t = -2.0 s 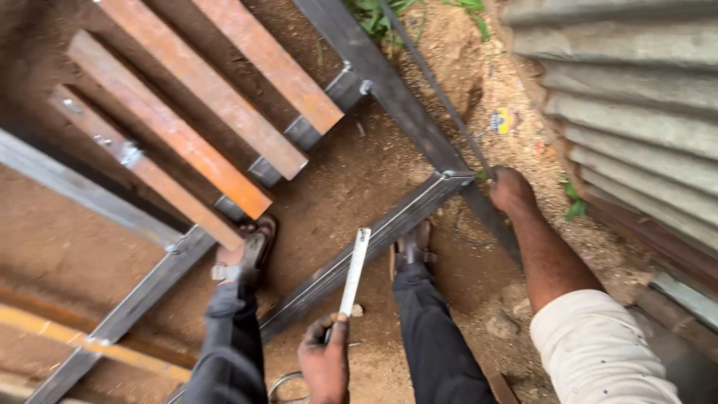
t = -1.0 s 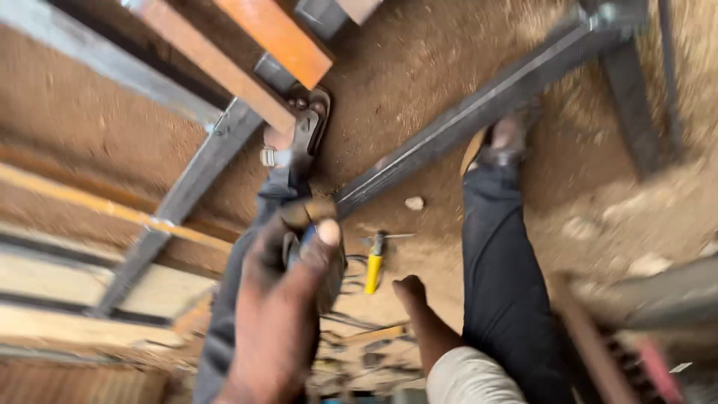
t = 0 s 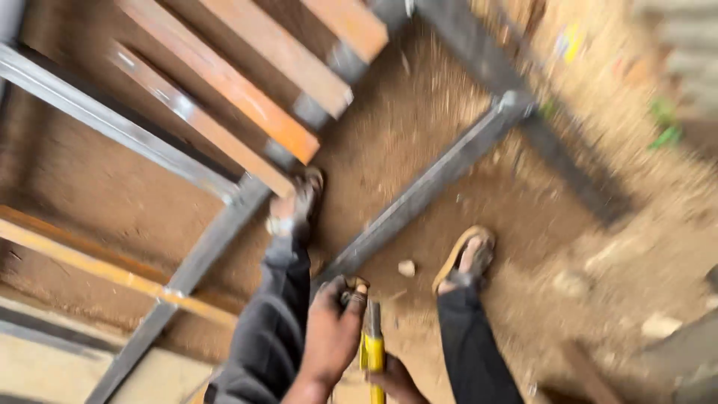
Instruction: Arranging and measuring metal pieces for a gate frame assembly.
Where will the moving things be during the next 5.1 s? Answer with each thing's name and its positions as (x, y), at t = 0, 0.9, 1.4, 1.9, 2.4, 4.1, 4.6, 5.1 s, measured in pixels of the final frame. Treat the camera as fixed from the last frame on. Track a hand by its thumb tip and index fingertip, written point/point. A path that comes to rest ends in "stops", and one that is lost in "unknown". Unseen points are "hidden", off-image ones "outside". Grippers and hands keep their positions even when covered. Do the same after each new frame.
blue tape measure: (348, 296) outside (77, 321) (93, 137) outside hidden outside outside
yellow welding electrode holder: (374, 346) (486, 308) (565, 208) outside outside hidden hidden hidden
left hand: (360, 293)/(359, 288) (148, 304)/(158, 293) (239, 197)/(253, 183) unknown
right hand: (366, 371)/(365, 352) (511, 373)/(543, 300) (584, 301)/(620, 219) outside outside outside unknown

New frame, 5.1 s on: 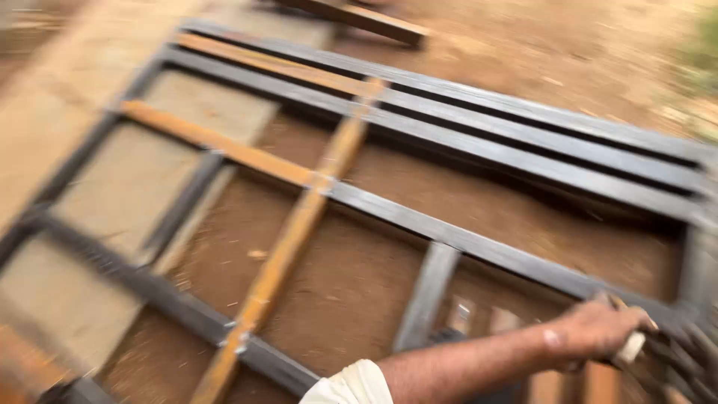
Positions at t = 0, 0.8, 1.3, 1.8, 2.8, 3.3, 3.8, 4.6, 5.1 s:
blue tape measure: (628, 346) outside outside outside outside (550, 289) (532, 283) (529, 279) (537, 275)
rusty orange square tube piece: hidden outside (603, 401) (593, 389) (595, 401) (584, 398) (588, 384) stops
left hand: (644, 301)/(634, 305) outside/(561, 366) outside/(587, 362) (629, 393)/(584, 353) (629, 394)/(587, 356) (620, 386)/(569, 345) (620, 382)/(574, 339) (616, 379)/(569, 336) (623, 379)/(598, 356)
right hand: (654, 367)/(670, 313) outside outside outside outside (569, 285)/(564, 281) (552, 284)/(539, 280) (548, 279)/(538, 273) (555, 276)/(550, 273)

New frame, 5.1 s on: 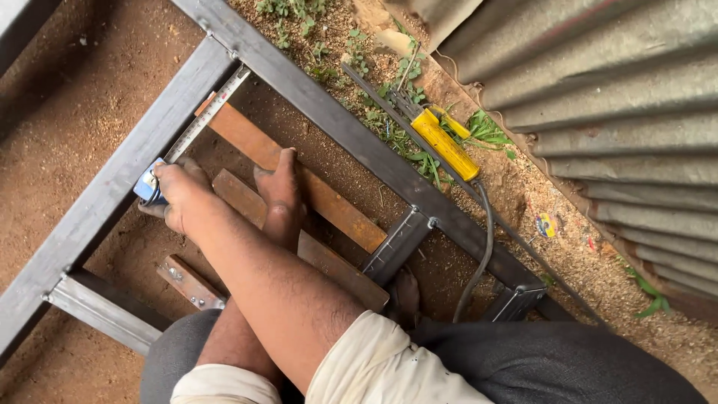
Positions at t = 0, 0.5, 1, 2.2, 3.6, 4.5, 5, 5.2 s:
blue tape measure: (151, 182) (130, 173) (135, 183) (151, 163) (151, 193) (152, 186) stops
rusty orange square tube piece: (293, 175) (312, 171) (305, 183) (305, 170) (302, 181) stops
left hand: (288, 150)/(271, 152) (306, 135)/(277, 146) (277, 114)/(245, 134) (309, 144)/(280, 153) (309, 162)/(279, 169) stops
right hand: (155, 164)/(157, 160) (126, 158)/(124, 146) (135, 167)/(135, 148) (140, 151)/(147, 133) (162, 174)/(155, 178) (165, 168)/(155, 176) stops

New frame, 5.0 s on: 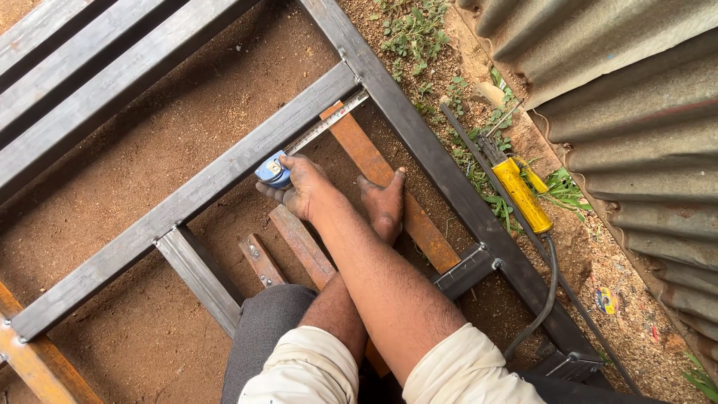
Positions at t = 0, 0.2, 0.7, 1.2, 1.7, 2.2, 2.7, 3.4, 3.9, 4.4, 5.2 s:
blue tape measure: (273, 171) (273, 170) (290, 154) (419, 132) (425, 139) stops
yellow welding electrode holder: (516, 187) (516, 187) (516, 187) (516, 187) (516, 187) (516, 187) (516, 187) (518, 184) (516, 187) (507, 195) (464, 177)
left hand: (401, 173)/(372, 175) (401, 172)/(370, 175) (404, 171)/(366, 177) (399, 166)/(374, 171) (397, 169)/(374, 176) (398, 168)/(372, 176) (401, 171)/(371, 176) (403, 174)/(360, 179) (401, 180)/(375, 181) (403, 179)/(361, 185) (404, 179)/(366, 184)
right hand: (285, 156)/(275, 162) (285, 157)/(275, 162) (290, 136)/(295, 120) (425, 119)/(423, 114) (345, 116)/(355, 104) (331, 109)/(336, 117) (331, 111)/(340, 114) (528, 197)/(545, 190) (507, 204)/(529, 191) (496, 220)/(522, 197) (443, 198)/(449, 166)

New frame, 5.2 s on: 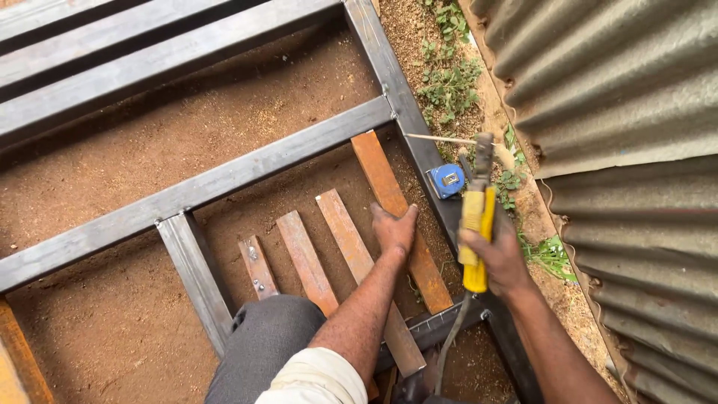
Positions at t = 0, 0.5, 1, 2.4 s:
yellow welding electrode holder: (477, 219) (417, 182) (412, 183) (414, 174)
left hand: (413, 206)/(373, 201) (375, 205)/(390, 203) (396, 207)/(388, 206) (402, 208)/(383, 204)
right hand: (461, 234)/(468, 205) (395, 209)/(429, 173) (390, 210)/(424, 175) (395, 202)/(424, 171)

